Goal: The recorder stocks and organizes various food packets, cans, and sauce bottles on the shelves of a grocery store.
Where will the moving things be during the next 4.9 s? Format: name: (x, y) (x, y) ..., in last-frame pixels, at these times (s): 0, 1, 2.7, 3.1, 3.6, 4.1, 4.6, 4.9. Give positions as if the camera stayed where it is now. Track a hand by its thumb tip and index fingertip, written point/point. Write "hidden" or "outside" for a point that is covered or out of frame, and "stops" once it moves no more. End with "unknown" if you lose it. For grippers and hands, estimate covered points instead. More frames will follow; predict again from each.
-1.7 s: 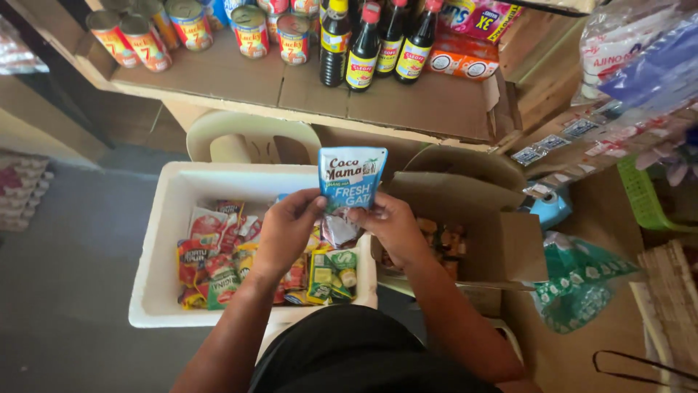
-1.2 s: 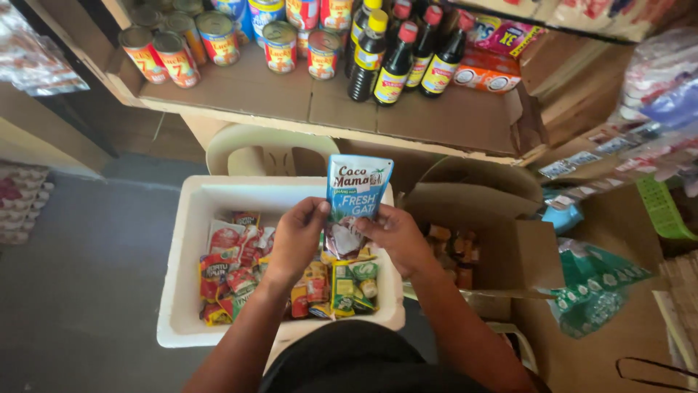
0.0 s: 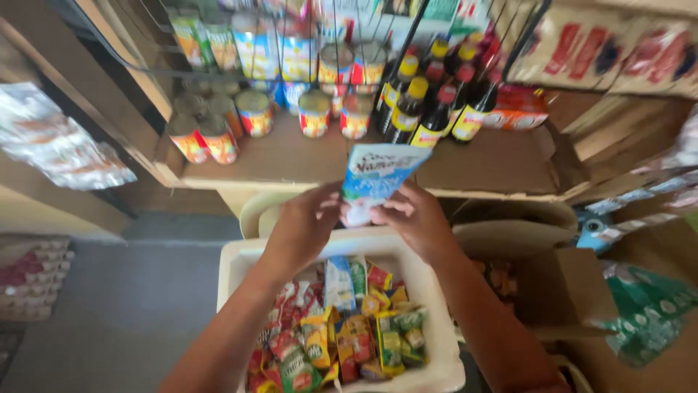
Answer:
blue Coco Mama coconut cream pouch: (374, 181) outside hidden hidden hidden hidden hidden hidden
blue Coco Mama coconut cream pouch: (339, 283) (339, 283) (339, 283) (339, 283) (353, 264) outside outside outside
left hand: (335, 207)/(345, 181) outside (428, 249)/(418, 241) (349, 314)/(348, 306) (350, 325)/(340, 306) (408, 303)/(403, 291) (476, 284)/(477, 274) (615, 290)/(567, 234)
right hand: (376, 211)/(375, 184) outside (459, 252)/(447, 244) (369, 327)/(364, 323) (370, 305)/(362, 300) (431, 283)/(428, 272) (486, 356)/(470, 320) (587, 282)/(572, 245)

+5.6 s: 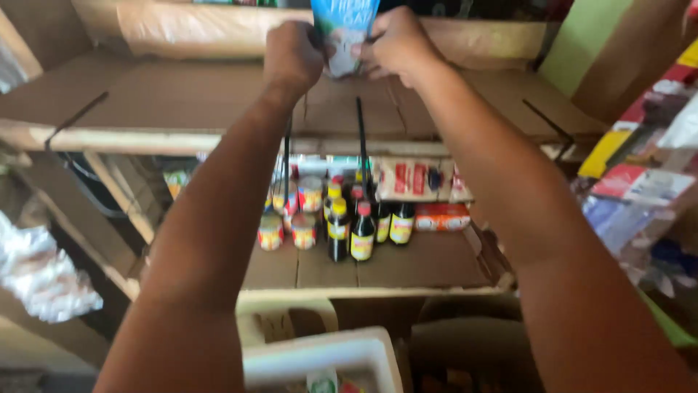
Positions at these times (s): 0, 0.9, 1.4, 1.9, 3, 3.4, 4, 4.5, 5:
blue Coco Mama coconut cream pouch: (344, 24) (342, 48) hidden hidden hidden hidden hidden hidden hidden
left hand: (331, 50)/(318, 47) (324, 75)/(315, 67) unknown
right hand: (352, 53)/(357, 47) (348, 71)/(356, 68) (362, 130)/(366, 116) (338, 340)/(337, 328) outside outside outside outside outside

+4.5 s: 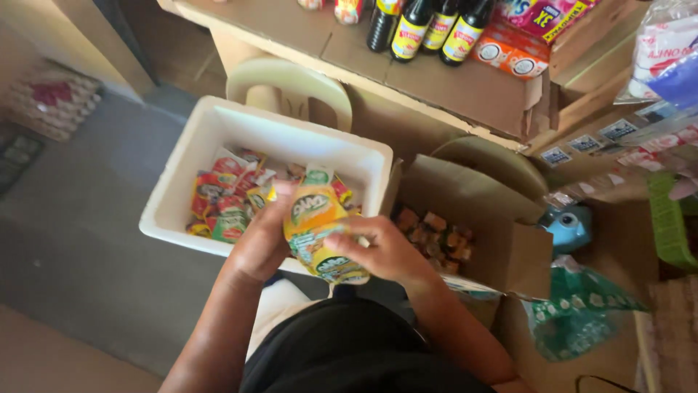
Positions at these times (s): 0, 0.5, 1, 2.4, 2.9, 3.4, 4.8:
strip of yellow Tang sachets: (320, 231) (272, 188) (85, 148) (344, 68) (379, 53) (345, 119) (298, 71)
left hand: (268, 181)/(327, 188) (302, 207)/(300, 189) (243, 158)/(237, 114) (352, 149)/(348, 107) (339, 176)/(339, 155) (333, 175)/(322, 148) (344, 157)/(308, 85)
right hand: (333, 237)/(325, 235) (316, 201)/(320, 178) (283, 133)/(286, 111) (377, 74)/(378, 54) (423, 30)/(421, 13) (378, 101)/(363, 96) (335, 128)/(346, 115)

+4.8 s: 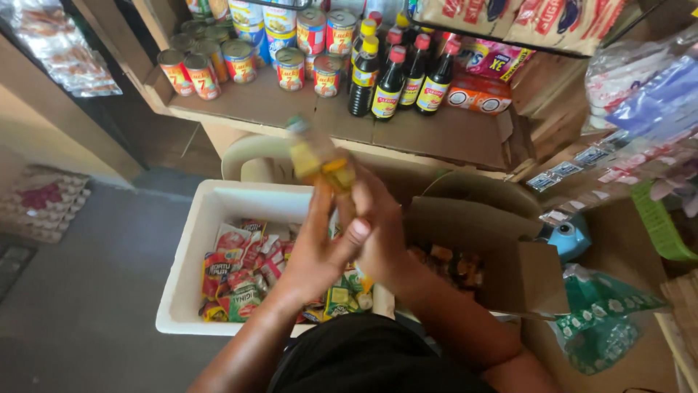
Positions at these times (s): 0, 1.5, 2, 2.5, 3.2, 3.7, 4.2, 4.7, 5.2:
strip of yellow Tang sachets: (324, 162) (372, 143) (349, 178) (333, 193) (326, 191) (301, 187) (311, 199) (319, 191) (343, 195)
left hand: (365, 222)/(321, 163) (346, 245)/(338, 220) (290, 193)/(311, 196) (331, 190)/(325, 167) (315, 178)/(313, 153) (271, 161)/(287, 142) (287, 161)/(294, 105) (290, 143)/(313, 141) (320, 146)/(330, 143)
right hand: (346, 194)/(353, 179) (385, 150)/(389, 123) (371, 176)/(371, 163) (342, 207)/(351, 180) (339, 205)/(369, 165) (308, 255)/(331, 191) (324, 239)/(333, 200) (334, 231)/(351, 217) (350, 214)/(356, 197)

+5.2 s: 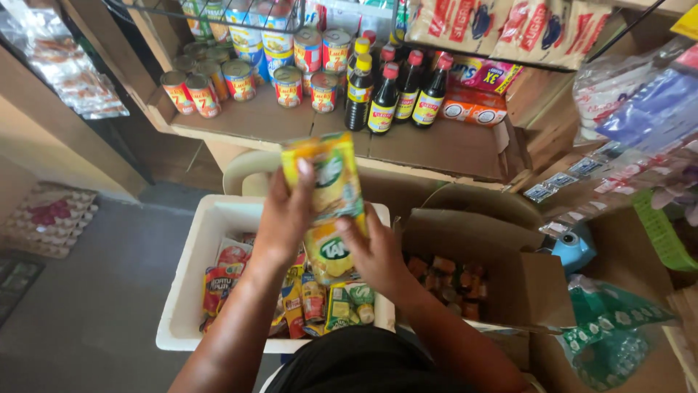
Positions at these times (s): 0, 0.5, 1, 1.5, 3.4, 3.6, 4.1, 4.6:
strip of yellow Tang sachets: (328, 207) (344, 184) (304, 167) (161, 35) hidden hidden hidden hidden
yellow Mang Tomas sauce pouch: (292, 309) (292, 309) (292, 309) (292, 309) (292, 309) (292, 309) (301, 305) (261, 250)
left hand: (300, 162)/(312, 158) (335, 185)/(317, 169) (297, 180)/(279, 152) (126, 37)/(141, 30) unknown
right hand: (337, 226)/(343, 208) (361, 193)/(349, 183) (332, 158)/(326, 173) (181, 13)/(190, 45) unknown

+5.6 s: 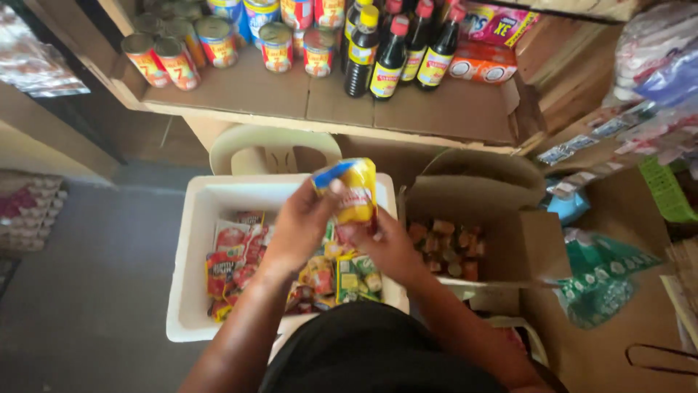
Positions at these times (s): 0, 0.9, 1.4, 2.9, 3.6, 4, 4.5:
yellow Mang Tomas sauce pouch: (351, 198) (405, 203) (423, 184) (500, 53) (478, 45) hidden hidden
left hand: (338, 178)/(344, 174) (383, 168)/(374, 169) (405, 202)/(395, 182) (467, 81)/(464, 64) (462, 83)/(455, 67) (433, 135)/(437, 125) (305, 241)/(306, 238)
right hand: (346, 227)/(344, 210) (396, 180)/(396, 166) (424, 159)/(416, 166) (483, 75)/(486, 66) (461, 79)/(468, 63) (444, 126)/(452, 110) (322, 257)/(314, 250)

